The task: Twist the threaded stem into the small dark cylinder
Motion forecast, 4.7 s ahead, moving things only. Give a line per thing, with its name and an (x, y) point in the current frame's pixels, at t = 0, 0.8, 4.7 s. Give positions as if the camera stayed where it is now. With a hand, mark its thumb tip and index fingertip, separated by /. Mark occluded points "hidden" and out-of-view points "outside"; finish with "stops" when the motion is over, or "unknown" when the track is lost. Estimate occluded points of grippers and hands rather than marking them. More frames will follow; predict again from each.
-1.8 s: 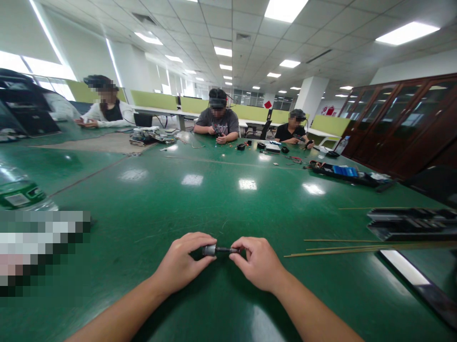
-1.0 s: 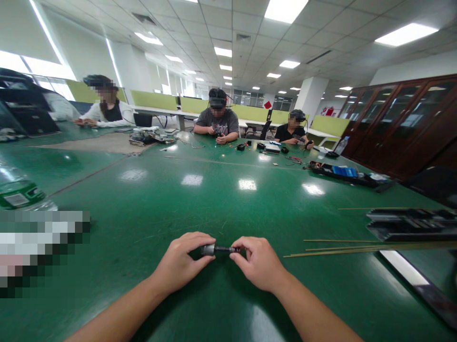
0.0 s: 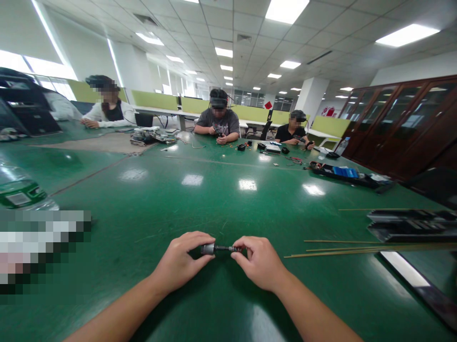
small dark cylinder with silver collar: (206, 249) (205, 248) (169, 221)
dark threaded stem: (228, 249) (228, 248) (178, 215)
left hand: (211, 254)/(215, 243) (209, 253)/(214, 242) (186, 231)/(185, 214)
right hand: (236, 254)/(234, 252) (236, 253)/(234, 251) (234, 263)/(226, 250)

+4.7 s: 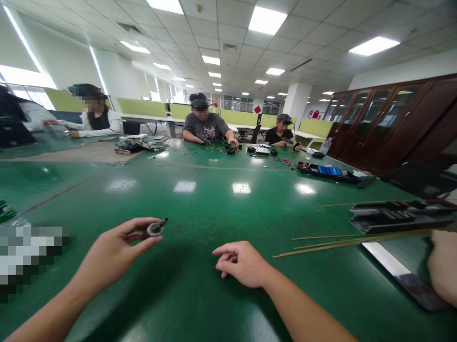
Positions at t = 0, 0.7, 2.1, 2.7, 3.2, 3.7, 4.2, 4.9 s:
small dark cylinder with silver collar: (152, 230) (201, 259) (203, 261) (202, 261) (202, 261) stops
dark threaded stem: (162, 223) (220, 256) (221, 259) (221, 259) (221, 259) stops
left hand: (170, 239)/(170, 222) (205, 265)/(210, 253) (205, 269)/(210, 255) (205, 267)/(210, 254) (205, 268)/(210, 254) (204, 266)/(209, 252) stops

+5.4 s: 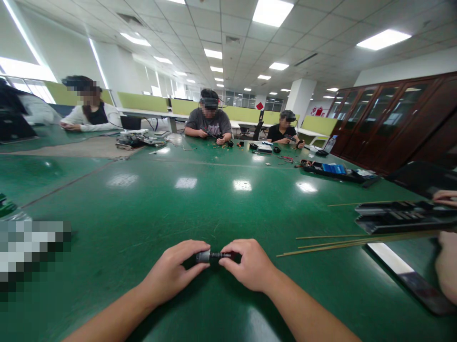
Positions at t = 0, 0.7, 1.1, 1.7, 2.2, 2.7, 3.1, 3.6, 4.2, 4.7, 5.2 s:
right hand: (222, 261)/(220, 258) (223, 261)/(221, 258) (223, 260)/(221, 257) (223, 260)/(222, 258) (224, 259)/(222, 257) (224, 259)/(223, 257) (225, 257)/(223, 255) (226, 256)/(224, 254) (228, 255)/(225, 253) stops

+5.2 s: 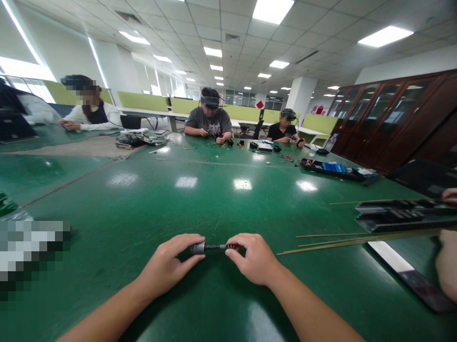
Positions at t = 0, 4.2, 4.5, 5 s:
small dark cylinder with silver collar: (196, 249) (136, 250) (207, 246) (205, 254)
dark threaded stem: (221, 247) (139, 249) (222, 243) (223, 252)
left hand: (200, 256)/(204, 240) (160, 251)/(161, 233) (209, 251)/(219, 231) (207, 260)/(217, 243)
right hand: (230, 251)/(227, 250) (221, 272)/(217, 251) (226, 263)/(224, 238) (220, 266)/(218, 249)

